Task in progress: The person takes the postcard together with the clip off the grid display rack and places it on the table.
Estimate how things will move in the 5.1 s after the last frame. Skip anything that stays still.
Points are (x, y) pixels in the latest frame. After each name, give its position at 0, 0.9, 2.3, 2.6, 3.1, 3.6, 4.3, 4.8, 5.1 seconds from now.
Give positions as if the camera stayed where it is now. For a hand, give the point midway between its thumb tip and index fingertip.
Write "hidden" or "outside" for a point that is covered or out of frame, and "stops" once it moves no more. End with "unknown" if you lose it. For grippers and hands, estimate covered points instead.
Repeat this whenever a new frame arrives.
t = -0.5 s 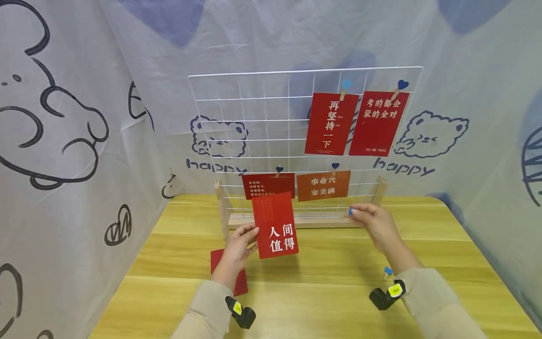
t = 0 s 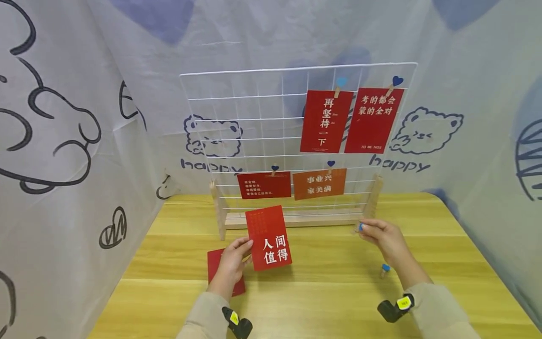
red postcard reading 人间值得: (268, 238) (268, 257) (272, 264) stops
wooden clip with blue heart: (359, 229) (379, 255) (399, 281) stops
left hand: (253, 234) (253, 252) (257, 257) (256, 258) (255, 258) (254, 257) (254, 252) (256, 241) (259, 228)
right hand: (354, 221) (374, 246) (391, 271) (391, 272) (391, 271) (392, 268) (400, 263) (395, 248) (390, 238)

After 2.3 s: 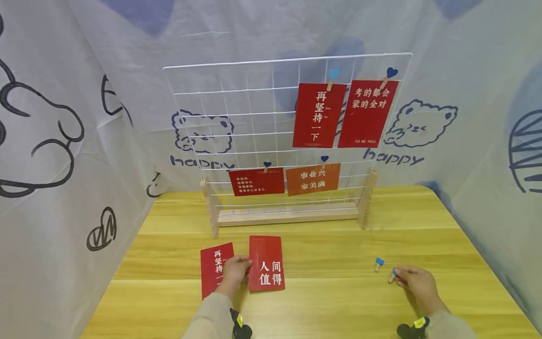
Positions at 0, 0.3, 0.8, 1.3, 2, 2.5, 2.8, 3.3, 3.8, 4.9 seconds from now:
left hand: (251, 255) (250, 256) (249, 256) (248, 255) (248, 250) (249, 239) (253, 226) (260, 211) (261, 191) (273, 147)
right hand: (385, 266) (385, 267) (386, 265) (386, 263) (394, 258) (389, 243) (384, 232) (373, 208) (360, 180) (353, 119)

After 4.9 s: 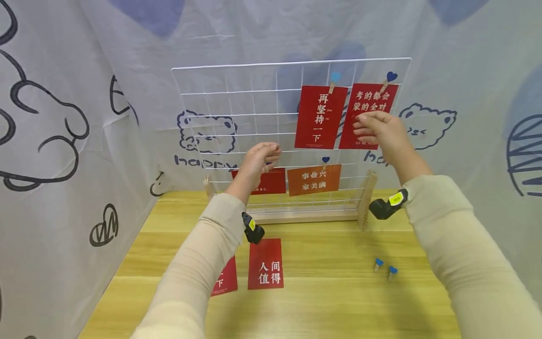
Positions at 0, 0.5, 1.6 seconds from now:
left hand: (276, 147) (282, 136) (294, 126)
right hand: (354, 122) (353, 101) (336, 79)

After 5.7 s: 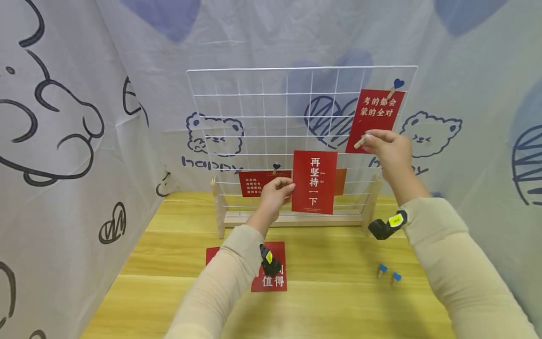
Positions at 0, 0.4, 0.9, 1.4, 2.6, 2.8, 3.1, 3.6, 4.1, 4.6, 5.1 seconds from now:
red postcard reading 再坚持一下: (314, 182) (314, 195) (312, 213) (310, 225) (309, 254) (308, 258) (309, 260) (310, 264) stops
wooden clip with light blue heart: (361, 142) (368, 167) (372, 197) (375, 219) (396, 267) (400, 275) (406, 283) (407, 289) stops
left hand: (291, 182) (292, 195) (291, 211) (289, 223) (290, 250) (289, 253) (290, 255) (290, 257) stops
right hand: (359, 135) (363, 162) (371, 191) (375, 212) (390, 257) (394, 263) (397, 273) (395, 280) (399, 281) (401, 282) (406, 280)

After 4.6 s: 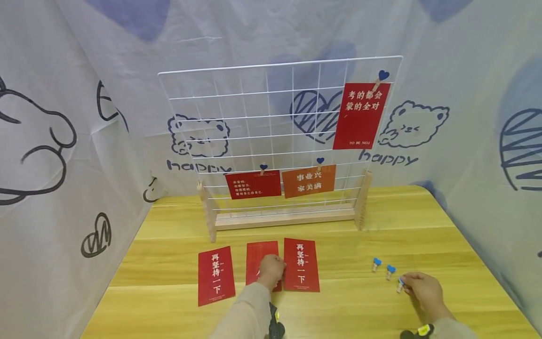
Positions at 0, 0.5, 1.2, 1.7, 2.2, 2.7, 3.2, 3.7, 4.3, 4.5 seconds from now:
left hand: (283, 259) (280, 260) (285, 247) (290, 227) (290, 198) (299, 176) (308, 158) (318, 146) (329, 134) (330, 133)
right hand: (394, 274) (399, 272) (389, 248) (378, 223) (374, 198) (371, 167) (372, 135) (373, 112) (384, 80) (384, 78)

